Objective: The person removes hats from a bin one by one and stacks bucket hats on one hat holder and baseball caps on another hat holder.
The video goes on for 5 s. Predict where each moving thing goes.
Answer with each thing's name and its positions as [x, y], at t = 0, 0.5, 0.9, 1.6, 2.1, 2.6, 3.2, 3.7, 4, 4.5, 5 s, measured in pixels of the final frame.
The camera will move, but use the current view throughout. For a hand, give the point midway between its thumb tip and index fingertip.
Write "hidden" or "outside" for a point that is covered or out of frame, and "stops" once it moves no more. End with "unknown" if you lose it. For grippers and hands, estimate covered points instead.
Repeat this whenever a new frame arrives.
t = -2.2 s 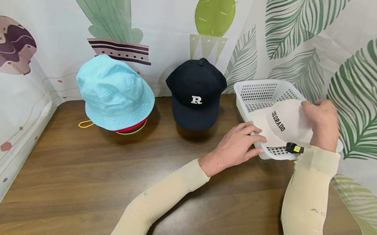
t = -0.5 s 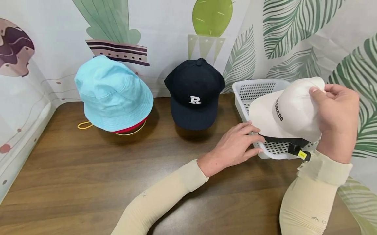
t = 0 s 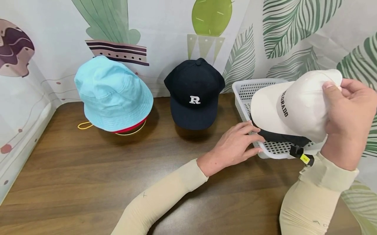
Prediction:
white Colorado baseball cap: [297, 107] [300, 106] [300, 105] [293, 105] [282, 106] [263, 110] [244, 116] [241, 121] [241, 121] [248, 123] [247, 120]
left hand: [257, 146] [258, 146] [257, 145] [239, 134] [232, 132] [223, 127] [218, 135] [214, 137] [213, 138] stops
right hand: [321, 84] [325, 81] [328, 79] [323, 79] [310, 81] [289, 87] [264, 92] [258, 93] [259, 90] [268, 87] [275, 83]

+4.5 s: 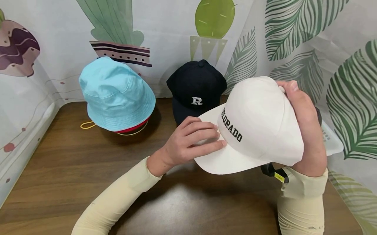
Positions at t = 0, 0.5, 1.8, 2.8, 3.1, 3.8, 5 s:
white Colorado baseball cap: [250, 124] [249, 120] [226, 96] [218, 89] [220, 89] [217, 84] [217, 73]
left hand: [214, 139] [213, 139] [201, 117] [197, 110] [198, 111] [189, 104] [179, 96]
right hand: [271, 88] [277, 85] [242, 99] [212, 118] [215, 117] [228, 114] [264, 90]

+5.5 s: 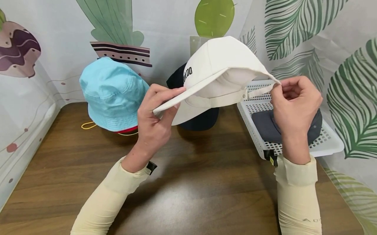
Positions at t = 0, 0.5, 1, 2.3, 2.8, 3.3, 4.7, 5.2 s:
white Colorado baseball cap: [219, 74] [223, 76] [225, 75] [231, 90] [233, 95] [235, 98] [215, 118] [207, 114]
left hand: [177, 96] [183, 100] [184, 103] [200, 120] [204, 123] [205, 132] [178, 103] [165, 92]
right hand: [274, 85] [287, 85] [284, 87] [253, 102] [252, 96] [253, 96] [247, 112] [244, 97]

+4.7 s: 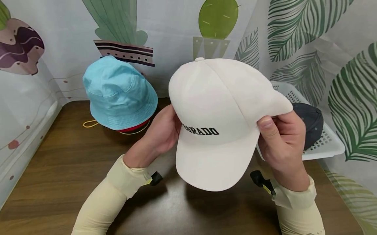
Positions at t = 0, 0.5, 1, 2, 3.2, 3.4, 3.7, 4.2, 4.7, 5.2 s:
white Colorado baseball cap: [219, 117] [210, 114] [208, 108] [202, 85] [199, 84] [199, 86] [198, 89] [198, 94] stops
left hand: [182, 103] [169, 92] [168, 82] [167, 63] [171, 62] [172, 68] [170, 73] [170, 80] [171, 84] [170, 85]
right hand: [251, 113] [248, 98] [242, 82] [231, 58] [222, 64] [222, 68] [220, 73] [220, 78] [219, 81] [219, 82]

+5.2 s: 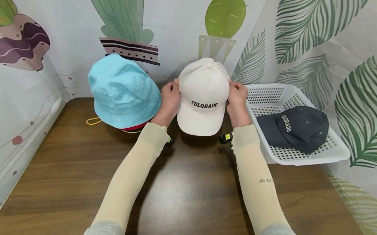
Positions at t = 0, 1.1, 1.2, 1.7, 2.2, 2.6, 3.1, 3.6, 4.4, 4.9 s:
left hand: [175, 84] [171, 85] [170, 85] [171, 86] [170, 83] [171, 82] [180, 83] [198, 95] [225, 113] [238, 124]
right hand: [224, 82] [229, 81] [229, 81] [228, 84] [234, 82] [239, 76] [245, 71] [255, 73] [284, 72] [299, 74]

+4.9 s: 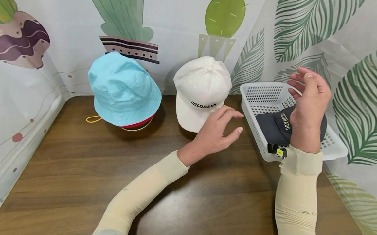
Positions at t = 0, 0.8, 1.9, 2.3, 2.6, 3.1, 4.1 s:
dark gray Colorado baseball cap: [284, 127] [284, 127] [293, 126] [292, 125] [291, 125] [289, 124] [291, 120]
left hand: [237, 122] [258, 138] [261, 146] stops
right hand: [297, 72] [310, 79] [314, 99] [316, 103] [317, 104] [311, 109] [307, 100]

